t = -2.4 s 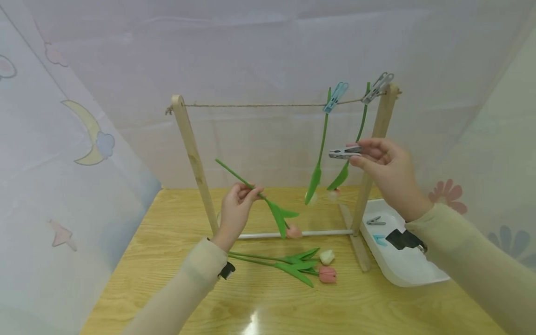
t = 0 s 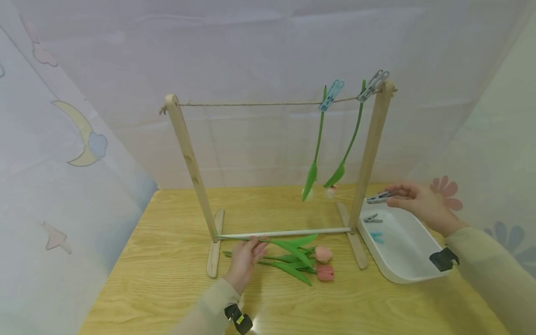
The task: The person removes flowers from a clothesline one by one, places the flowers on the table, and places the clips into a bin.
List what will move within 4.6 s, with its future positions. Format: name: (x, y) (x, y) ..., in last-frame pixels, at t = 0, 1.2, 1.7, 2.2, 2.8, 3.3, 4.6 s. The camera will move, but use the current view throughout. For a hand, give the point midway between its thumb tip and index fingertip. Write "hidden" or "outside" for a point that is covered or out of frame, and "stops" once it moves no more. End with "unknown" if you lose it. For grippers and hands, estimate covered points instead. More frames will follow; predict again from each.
light pink tulip: (275, 242) (281, 255) stops
gray clothespin: (379, 198) (387, 211) (378, 216) (373, 218) (371, 221) (373, 226) (373, 226)
left hand: (263, 239) (266, 254) (267, 256) (269, 258) (270, 260) (268, 264) (255, 211)
right hand: (393, 196) (401, 211) (395, 215) (388, 220) (384, 225) (385, 218) (395, 177)

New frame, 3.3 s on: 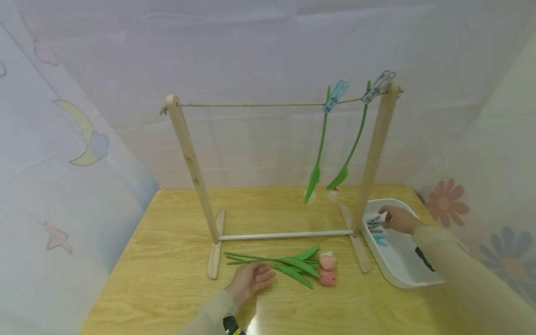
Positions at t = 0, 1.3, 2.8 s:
left hand: (269, 266) (257, 213) (280, 183)
right hand: (389, 221) (400, 180) (380, 134)

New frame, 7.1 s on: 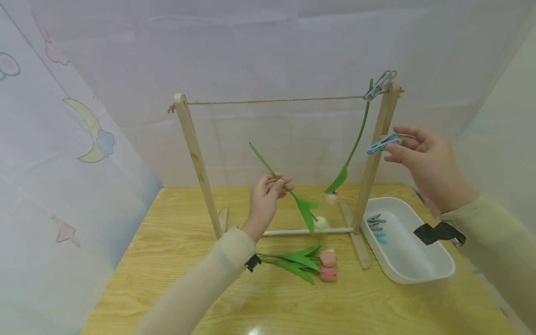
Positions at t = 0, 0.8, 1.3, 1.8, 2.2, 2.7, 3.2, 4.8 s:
white tulip: (291, 192) (285, 213) (283, 215) (282, 223) (281, 227) (280, 236) (279, 239) (280, 247)
blue clothespin: (384, 143) (393, 169) (394, 178) (396, 188) (397, 194) (393, 208) hidden (382, 239)
left hand: (290, 177) (273, 200) (270, 204) (266, 215) (265, 220) (262, 231) (261, 238) (259, 248)
right hand: (395, 137) (405, 164) (402, 176) (406, 190) (408, 196) (403, 208) unknown

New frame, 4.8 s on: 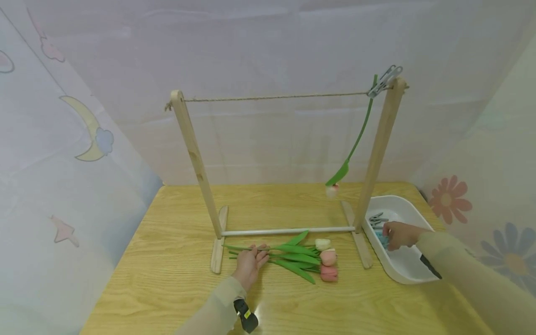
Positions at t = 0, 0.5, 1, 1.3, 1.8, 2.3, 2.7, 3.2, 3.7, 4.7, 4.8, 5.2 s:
blue clothespin: (385, 240) (391, 247) (393, 254) stops
left hand: (259, 248) (262, 253) (260, 255) (258, 249) (259, 233) (261, 221) (267, 209) (280, 202) (290, 194) (311, 163) (314, 159) (329, 151)
right hand: (394, 245) (403, 251) (403, 245) (404, 231) (409, 206) (407, 194) (416, 170) (413, 158) (411, 142) (419, 99) (418, 96) (422, 72)

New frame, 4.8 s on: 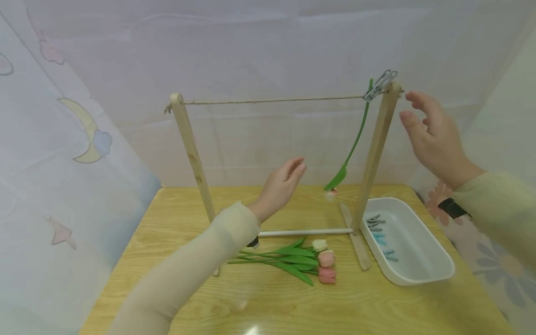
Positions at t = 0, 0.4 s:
left hand: (312, 161) (327, 153)
right hand: (413, 100) (416, 76)

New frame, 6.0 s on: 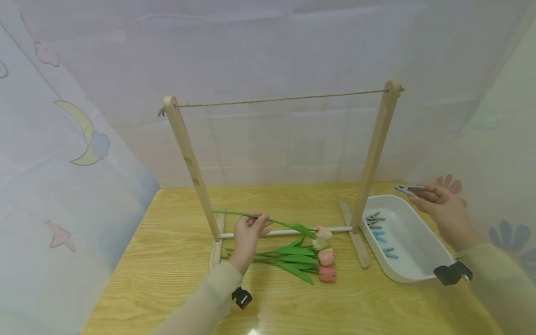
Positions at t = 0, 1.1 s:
pale peach tulip: (275, 221) (271, 234)
gray clothespin: (410, 190) (398, 205)
left hand: (269, 215) (258, 233)
right hand: (420, 193) (404, 208)

